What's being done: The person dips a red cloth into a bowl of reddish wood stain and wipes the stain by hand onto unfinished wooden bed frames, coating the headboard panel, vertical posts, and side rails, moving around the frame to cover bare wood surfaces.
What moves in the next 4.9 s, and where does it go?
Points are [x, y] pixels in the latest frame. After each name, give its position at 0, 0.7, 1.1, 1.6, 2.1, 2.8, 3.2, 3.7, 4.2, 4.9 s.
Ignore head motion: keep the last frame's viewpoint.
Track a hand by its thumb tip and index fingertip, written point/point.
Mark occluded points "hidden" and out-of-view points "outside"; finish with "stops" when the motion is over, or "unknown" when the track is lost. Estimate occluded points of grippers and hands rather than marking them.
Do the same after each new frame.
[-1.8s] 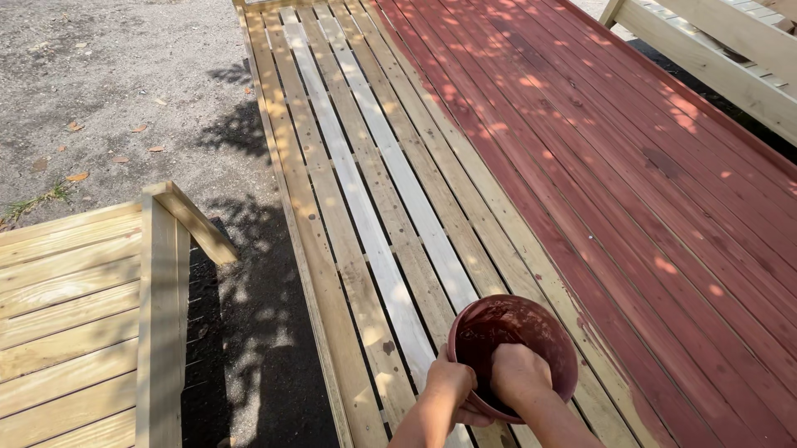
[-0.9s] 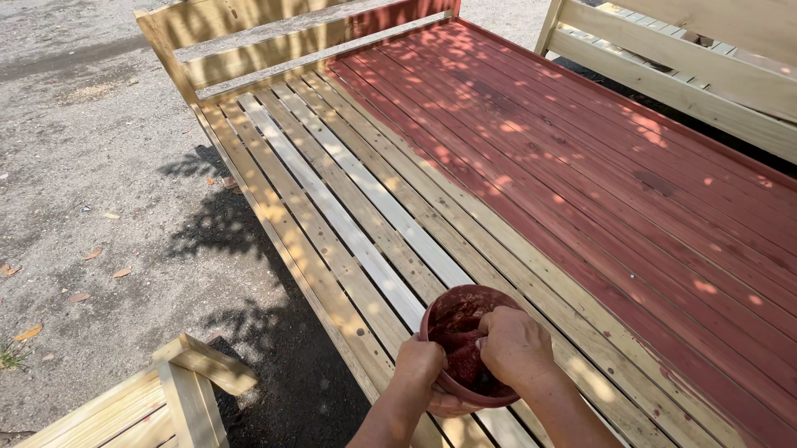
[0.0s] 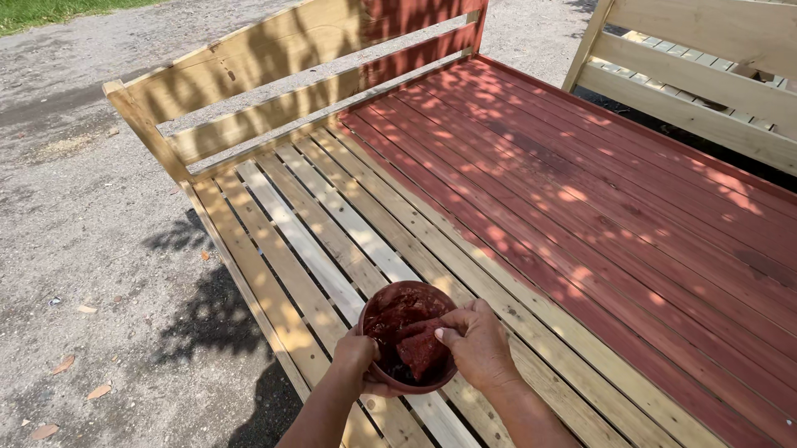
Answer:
reddish-brown stain bowl: [410, 336] [369, 322] stops
red cloth: [420, 345] [399, 329] [396, 330] [389, 335] [390, 336] [390, 340] [390, 344] [383, 344] [380, 346] [387, 349]
left hand: [372, 357]/[373, 328] [407, 320]/[398, 310] [394, 323]/[390, 305] [371, 302]/[374, 299] [369, 294]/[368, 300] [365, 297]/[368, 305] [368, 306]/[374, 310] [360, 311]/[363, 330] [373, 319]/[388, 328] [377, 324]/[396, 331]
right hand: [437, 335]/[442, 329] [405, 306]/[404, 309] [413, 299]/[392, 321] [404, 307]/[386, 315] [395, 298]/[379, 306] [392, 301]/[384, 308] [396, 306]/[391, 307] [374, 301]/[377, 302] [361, 312]/[371, 308] [379, 320]/[386, 315]

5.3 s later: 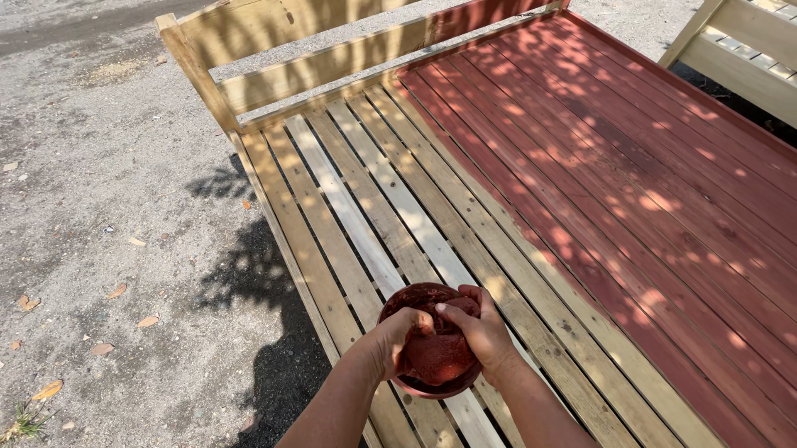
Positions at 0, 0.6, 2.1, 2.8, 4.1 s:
red cloth: [440, 347] [460, 302] [260, 46] [270, 15] outside
left hand: [430, 328]/[435, 330] [472, 303]/[446, 271] [204, 2]/outside [239, 15]/[240, 9] [415, 1]/[416, 5]
right hand: [442, 305]/[456, 290] [460, 262]/[469, 256] [330, 37]/[333, 45] outside outside

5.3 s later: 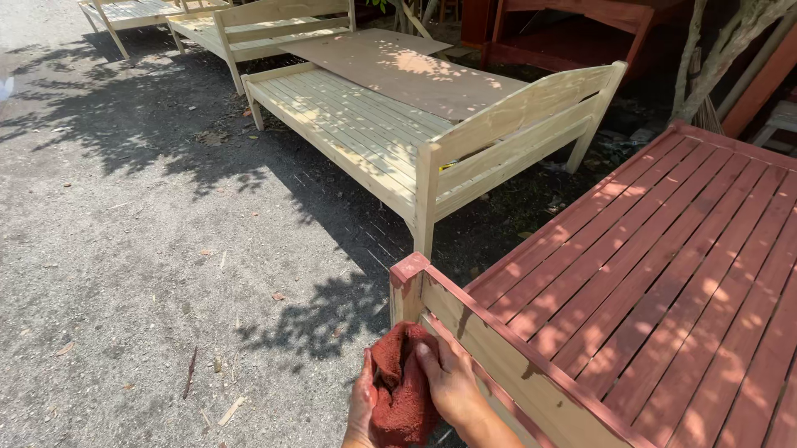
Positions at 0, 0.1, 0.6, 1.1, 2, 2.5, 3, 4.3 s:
red cloth: [402, 386] [398, 375] [379, 330] [403, 321] [424, 285] [411, 362] [426, 349] [426, 368]
left hand: [371, 354]/[407, 352] [382, 339]/[410, 339] [388, 330]/[375, 314] [412, 328]/[395, 305] [430, 294]/[415, 276] [419, 364]/[406, 343] [432, 363]/[416, 345] [430, 364]/[436, 355]
right hand: [422, 345]/[426, 335] [413, 342]/[423, 328] [456, 341]/[448, 344] [465, 336]/[457, 332] [458, 327]/[455, 312] [454, 329]/[452, 322] [446, 330]/[446, 325] [432, 348]/[431, 343]

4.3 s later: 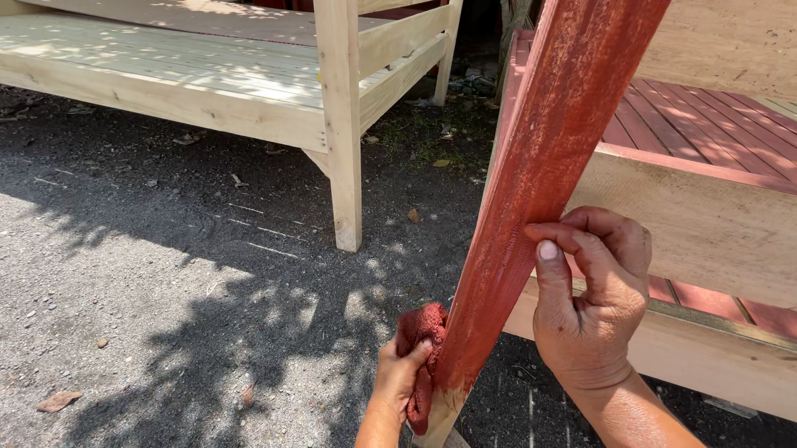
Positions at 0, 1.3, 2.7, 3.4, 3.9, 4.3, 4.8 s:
red cloth: [423, 355] [433, 189] outside [491, 272] [447, 386] [430, 442] [468, 439]
left hand: [429, 343]/[426, 328] [444, 146]/[448, 144] outside [499, 313]/[519, 273] [461, 413]/[473, 394] outside/[453, 445] [447, 419]/[419, 424]
right hand: [544, 242]/[534, 232] [719, 126]/[700, 114] [782, 49]/[759, 38] [631, 179]/[613, 160] [526, 305]/[513, 294] [514, 345]/[503, 335] [533, 337]/[520, 327]

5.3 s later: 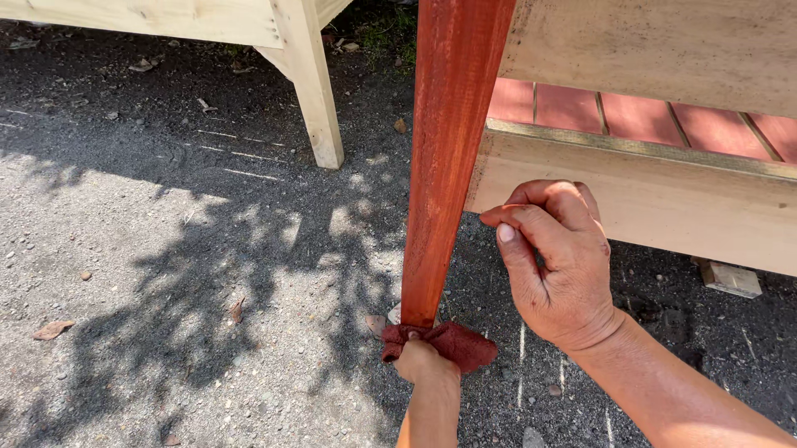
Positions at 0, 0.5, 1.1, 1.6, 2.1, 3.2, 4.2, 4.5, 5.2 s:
red cloth: [442, 345] [437, 312] [462, 119] outside [559, 132] [481, 313] [443, 325] [433, 326] [426, 336]
left hand: [412, 333]/[405, 327] [408, 303]/[408, 297] [459, 60]/[397, 71] unknown
right hand: [503, 229]/[491, 219] [536, 200]/[519, 195] outside outside [505, 242]/[493, 188] [471, 303]/[485, 301] [423, 322]/[430, 311] [426, 297]/[423, 279] [418, 302]/[411, 293]

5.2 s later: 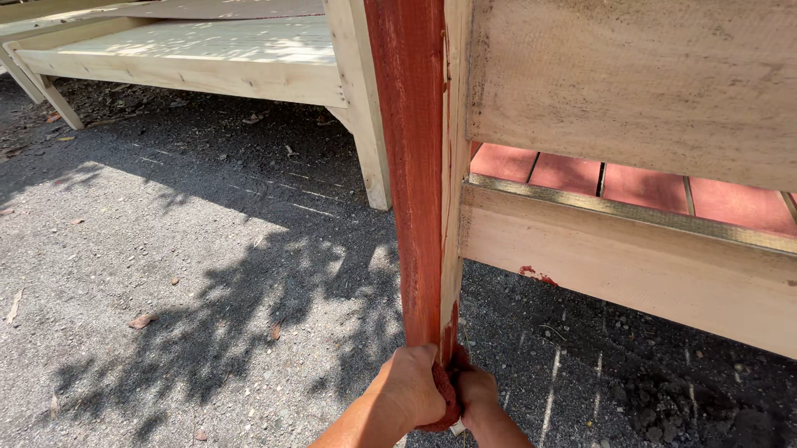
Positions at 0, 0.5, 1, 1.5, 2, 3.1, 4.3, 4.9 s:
red cloth: [446, 392] [431, 340] [453, 387] [429, 395] [445, 400] [434, 318] [426, 412] [457, 394]
left hand: [445, 393]/[434, 372] [420, 348]/[417, 305] [430, 408]/[424, 381] [409, 402]/[407, 361] [443, 390]/[447, 368] [438, 298]/[427, 251] [414, 397]/[411, 370] [453, 403]/[438, 382]
right hand: [447, 355]/[442, 344] [453, 305]/[461, 291] [468, 352]/[484, 352] [451, 355]/[461, 349] [447, 381]/[453, 376] [456, 256]/[464, 245] [449, 385]/[458, 379] [456, 349]/[444, 353]

